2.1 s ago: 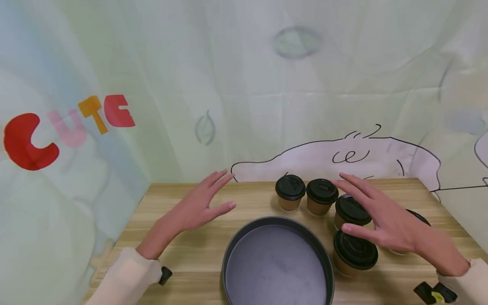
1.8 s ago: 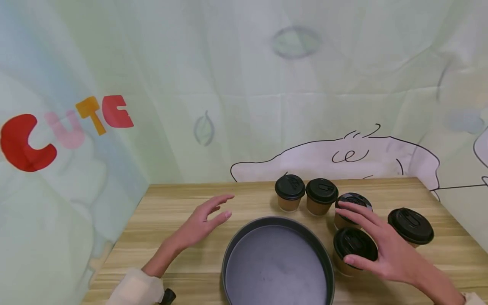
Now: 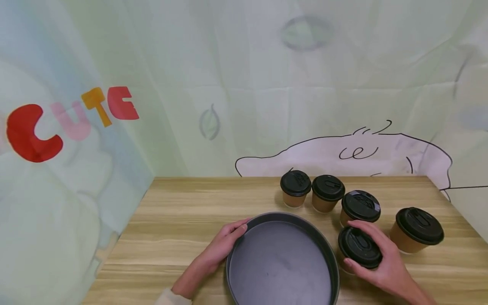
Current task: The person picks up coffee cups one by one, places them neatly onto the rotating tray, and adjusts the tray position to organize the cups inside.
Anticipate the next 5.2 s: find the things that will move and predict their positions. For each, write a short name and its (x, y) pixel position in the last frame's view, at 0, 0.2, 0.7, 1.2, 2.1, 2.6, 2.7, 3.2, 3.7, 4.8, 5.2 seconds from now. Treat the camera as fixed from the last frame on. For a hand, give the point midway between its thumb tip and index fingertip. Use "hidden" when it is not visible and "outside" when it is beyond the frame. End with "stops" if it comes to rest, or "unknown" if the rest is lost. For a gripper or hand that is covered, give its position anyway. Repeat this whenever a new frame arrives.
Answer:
brown paper coffee cup with black lid: (358, 250) (359, 250) (359, 250) (355, 240) (291, 242) (258, 263) (256, 266) (250, 272) stops
right hand: (336, 240) (336, 240) (336, 240) (332, 231) (267, 235) (233, 264) (229, 268) (223, 273) (221, 277) (276, 245) (321, 221)

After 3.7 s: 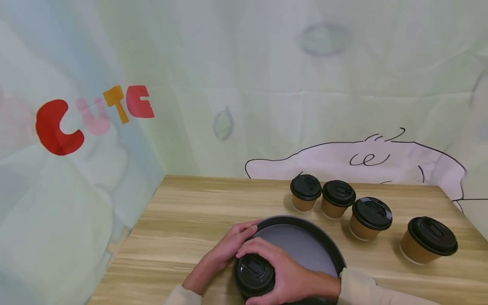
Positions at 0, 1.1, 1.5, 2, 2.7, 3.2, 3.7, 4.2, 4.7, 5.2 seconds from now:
brown paper coffee cup with glossy black lid: (370, 219) (370, 219) (370, 219) (370, 219) (369, 218) (370, 217) (370, 217) (371, 220) (358, 225) (329, 249)
right hand: (233, 275) (287, 246) (332, 224) (347, 206) (351, 203) (355, 203) (355, 205) (355, 207) (342, 213) (314, 238)

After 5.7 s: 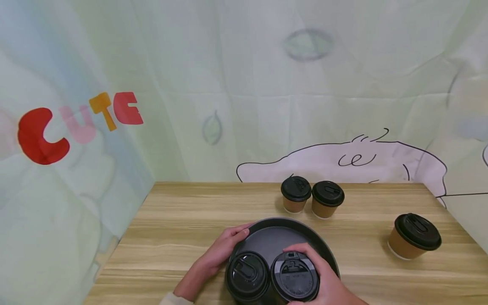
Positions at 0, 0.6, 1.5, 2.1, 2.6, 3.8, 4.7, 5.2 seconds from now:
brown paper coffee cup with glossy black lid: (294, 277) (292, 290) (289, 295) (289, 294) (282, 294) stops
right hand: (278, 268) (275, 280) (271, 288) (270, 289) (273, 278) (289, 222) (298, 228) (303, 234)

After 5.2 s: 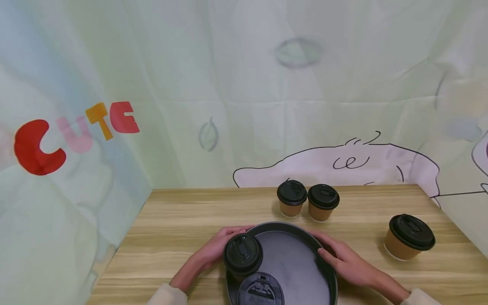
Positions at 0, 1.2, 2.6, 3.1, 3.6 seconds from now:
right hand: (300, 237) (305, 244) (372, 214) (382, 216) (386, 220)

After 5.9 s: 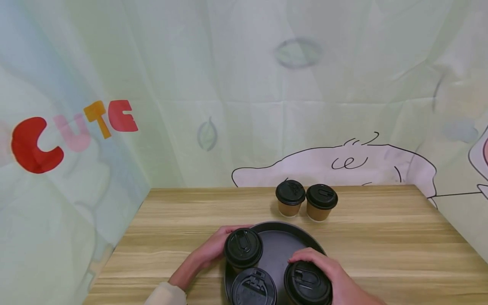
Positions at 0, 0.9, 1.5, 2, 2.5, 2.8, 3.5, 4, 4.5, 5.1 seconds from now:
brown paper coffee cup with black lid: (307, 284) (301, 295) (299, 298) (299, 298) (267, 295) stops
right hand: (287, 278) (278, 289) (278, 292) (278, 294) (287, 271) (294, 237) (290, 228) (296, 233) (292, 231) (291, 229)

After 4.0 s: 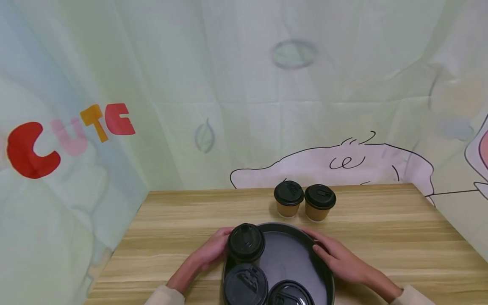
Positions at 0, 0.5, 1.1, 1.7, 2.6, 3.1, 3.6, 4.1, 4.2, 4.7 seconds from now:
right hand: (295, 233) (291, 232) (290, 230) (301, 242) (316, 202) (309, 191) (304, 193) stops

